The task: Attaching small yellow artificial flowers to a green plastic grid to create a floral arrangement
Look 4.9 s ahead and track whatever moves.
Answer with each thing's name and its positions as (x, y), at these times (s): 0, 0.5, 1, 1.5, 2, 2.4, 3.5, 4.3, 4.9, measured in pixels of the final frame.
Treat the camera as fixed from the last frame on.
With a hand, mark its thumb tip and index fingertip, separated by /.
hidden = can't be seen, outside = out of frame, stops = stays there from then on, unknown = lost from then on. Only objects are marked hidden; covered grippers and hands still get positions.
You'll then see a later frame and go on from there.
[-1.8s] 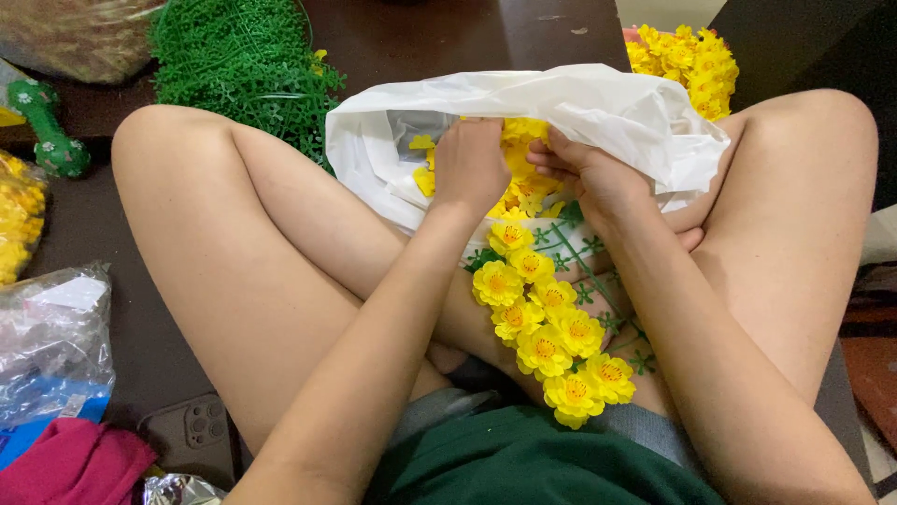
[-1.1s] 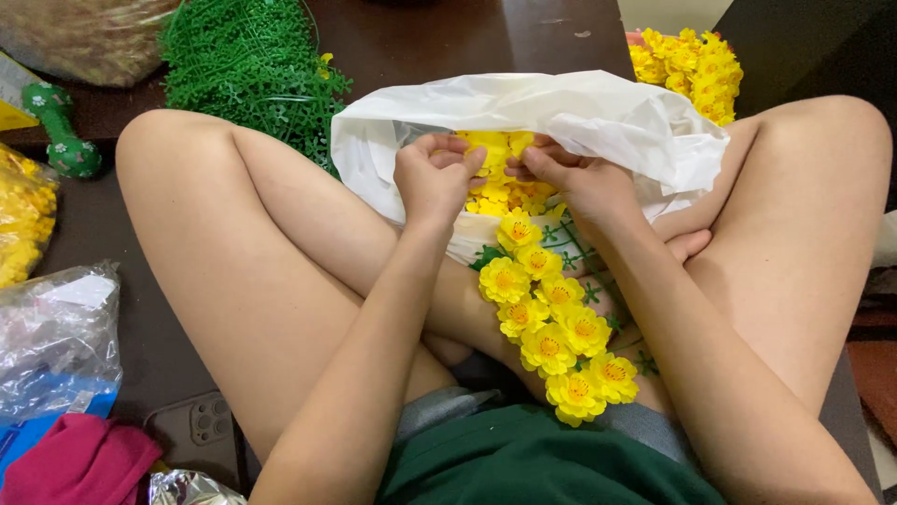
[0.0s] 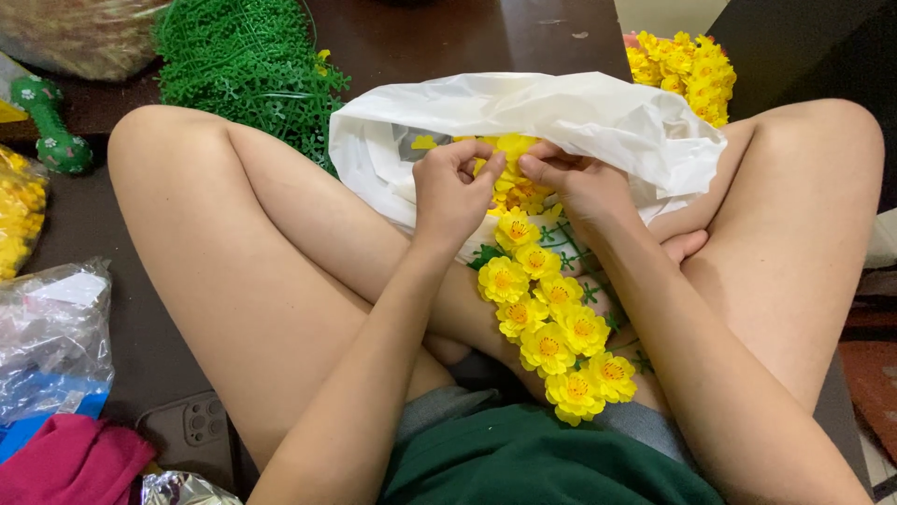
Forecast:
green plastic grid with yellow flowers: (562, 313) (562, 313) (562, 313) (562, 313) (562, 313) (562, 313) (562, 313) (554, 297) (553, 288)
yellow artificial flower: (513, 154) (520, 155) (525, 156) (507, 166) (492, 170) (500, 153) (517, 149) (497, 208) (491, 208)
left hand: (497, 153)/(498, 155) (488, 168)/(490, 152) (483, 195)/(480, 170) (467, 176)/(471, 140) (483, 141)/(472, 135) (492, 136)/(491, 138) (504, 143)/(508, 128) (476, 218)/(478, 217) (468, 205)/(479, 191)
right hand: (513, 155)/(527, 151) (511, 151)/(531, 147) (512, 146)/(526, 143) (511, 165)/(519, 154) (496, 179)/(509, 157) (497, 171)/(511, 152) (508, 159)/(526, 136) (504, 215)/(515, 199) (494, 215)/(502, 197)

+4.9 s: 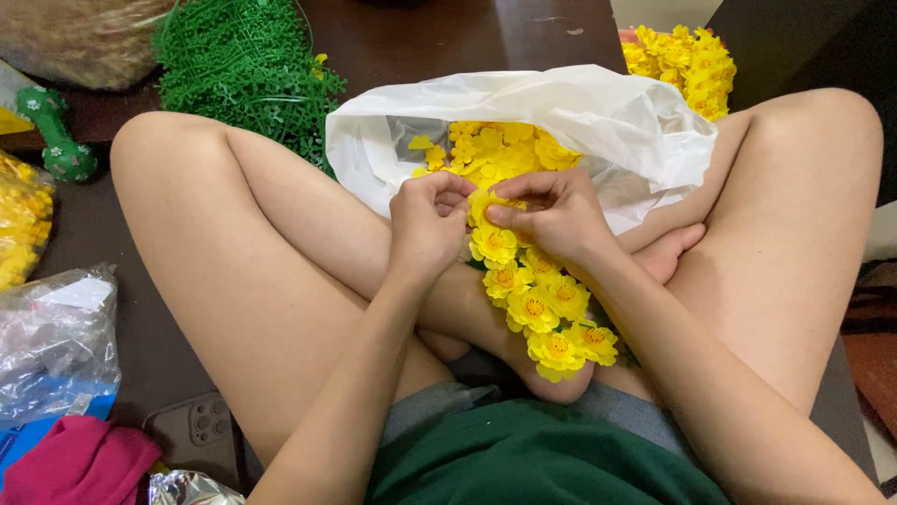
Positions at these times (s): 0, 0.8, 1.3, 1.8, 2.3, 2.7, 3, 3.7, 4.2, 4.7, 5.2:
green plastic grid with yellow flowers: (547, 283) (539, 282) (537, 287) (535, 287) (532, 286) (542, 298) (548, 304) stops
yellow artificial flower: (485, 206) (483, 211) (481, 213) (478, 212) (478, 209) (476, 218) (471, 239) stops
left hand: (462, 203)/(473, 189) (464, 216)/(472, 199) (469, 214)/(473, 200) (456, 212)/(465, 198) (465, 209)/(472, 200) (457, 197)/(465, 196) (422, 194)/(431, 184) (428, 216)/(433, 214) (429, 212)/(430, 208) (463, 134)/(459, 134) (448, 131)/(452, 128)
right hand: (487, 213)/(495, 195) (480, 213)/(488, 199) (484, 215)/(489, 202) (481, 219)/(486, 206) (482, 212)/(488, 201) (477, 220)/(478, 206) (482, 201)/(479, 203) (439, 151)/(430, 158) (443, 143)/(456, 132) (453, 110)/(441, 103) (455, 107)/(448, 110)

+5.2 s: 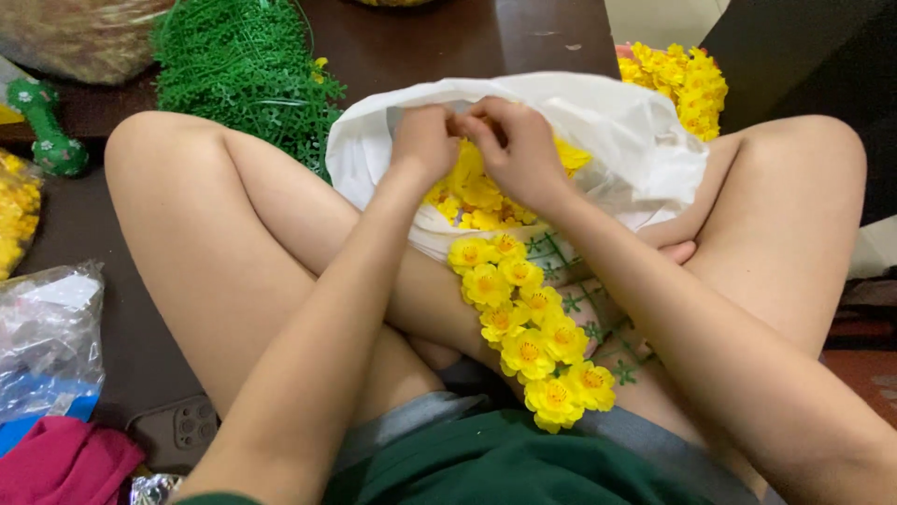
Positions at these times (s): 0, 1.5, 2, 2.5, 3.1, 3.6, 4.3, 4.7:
white plastic bag of petals: (516, 146) (526, 145) (526, 145) (526, 145) (526, 145) (526, 145) (531, 131) (533, 138)
yellow artificial flower: hidden hidden hidden (496, 185) (497, 187) (498, 185) (567, 74) (569, 96)
left hand: (455, 137)/(459, 135) (444, 163)/(421, 167) (431, 174)/(416, 168) (475, 170)/(466, 164) (492, 181)/(490, 175) (494, 186)/(498, 181) (441, 85)/(435, 72) (484, 133)/(479, 136)
right hand: (466, 117)/(458, 119) (511, 177)/(506, 174) (516, 174)/(517, 167) (500, 184)/(507, 176) (503, 189)/(511, 187) (503, 186)/(508, 184) (567, 68)/(560, 82) (553, 103)/(555, 115)

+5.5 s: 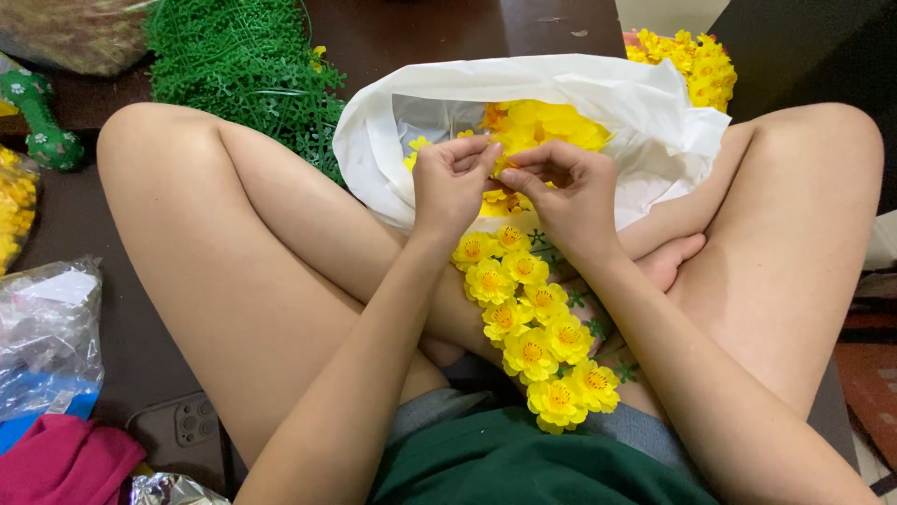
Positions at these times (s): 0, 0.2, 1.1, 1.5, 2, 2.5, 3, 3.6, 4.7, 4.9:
green plastic grid with yellow flowers: (549, 317) (549, 317) (549, 317) (549, 317) (549, 317) (549, 317) (549, 317) (559, 315) (563, 296) (562, 295)
yellow artificial flower: (500, 164) (505, 161) (567, 137) (530, 161) (501, 163) (508, 170) (519, 161) (592, 178) (555, 214) (562, 203)
left hand: (502, 141)/(496, 134) (506, 148)/(505, 138) (506, 180)/(512, 158) (468, 141)/(444, 130) (495, 144)/(492, 137) (502, 150)/(502, 141) (506, 150)/(514, 145) (569, 220)/(570, 210) (546, 187)/(550, 179) (546, 191)/(559, 186)
right hand: (500, 172)/(511, 156) (506, 165)/(518, 157) (558, 132)/(576, 125) (512, 168)/(525, 145) (499, 182)/(513, 159) (501, 181)/(516, 165) (498, 176)/(520, 142) (581, 187)/(598, 165) (560, 217)/(566, 209) (571, 204)/(574, 201)

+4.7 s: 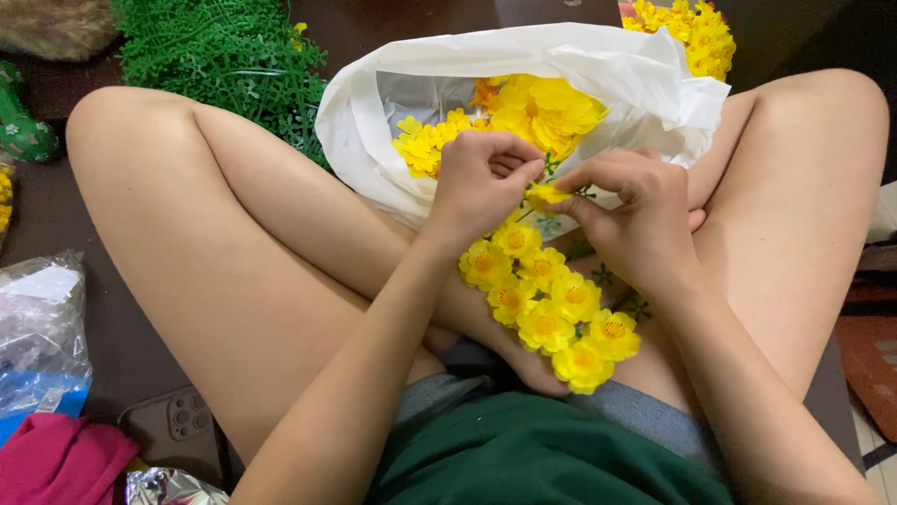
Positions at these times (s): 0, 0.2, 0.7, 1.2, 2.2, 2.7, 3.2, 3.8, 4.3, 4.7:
green plastic grid with yellow flowers: (558, 281) (557, 280) (558, 281) (559, 283) (547, 298) stops
yellow artificial flower: (548, 195) (555, 183) (562, 180) (549, 182) (527, 206) stops
left hand: (539, 167)/(542, 158) (539, 170)/(551, 165) (541, 168)/(560, 165) (535, 175)/(548, 164) (416, 161)/(437, 162) (377, 118)/(396, 110) (408, 152)/(408, 139) (419, 123)/(419, 123) (420, 111)/(421, 115) (435, 120)/(413, 128)
right hand: (554, 197)/(559, 189) (565, 184)/(568, 180) (560, 186)/(568, 176) (554, 186)/(566, 177) (493, 130)/(480, 124) (470, 114)/(464, 115) (488, 73)/(505, 70) (521, 139)/(528, 138) (504, 143)/(509, 151) (503, 143)/(508, 149)

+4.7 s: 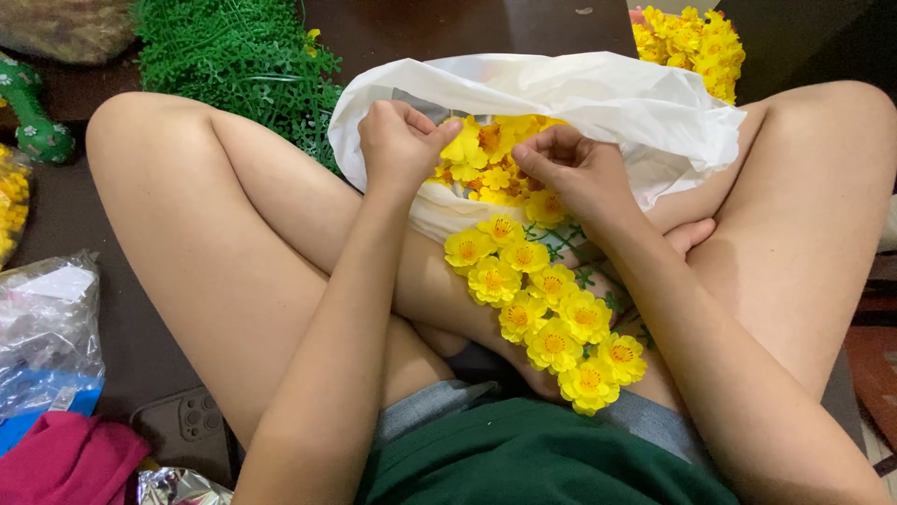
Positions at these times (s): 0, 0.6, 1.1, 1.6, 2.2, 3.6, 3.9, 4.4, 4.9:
white plastic bag of petals: (534, 132) (534, 132) (534, 132) (534, 132) (534, 132) (534, 132) (528, 108) (536, 128) (536, 128)
yellow artificial flower: hidden hidden hidden (503, 163) (500, 163) (504, 147) (525, 45) (536, 102) (509, 167)
left hand: (448, 124)/(427, 131) (430, 129)/(419, 126) (430, 119)/(433, 116) (469, 140)/(476, 138) (494, 158)/(496, 149) (498, 134)/(496, 133) (457, 61)/(470, 36) (474, 160)/(484, 153) (491, 138)/(486, 122)
right hand: (515, 147)/(520, 153) (514, 148)/(519, 154) (516, 147)/(526, 160) (501, 169)/(511, 150) (499, 171)/(512, 159) (505, 147)/(509, 134) (506, 48)/(522, 43) (526, 106)/(534, 92) (508, 171)/(514, 148)

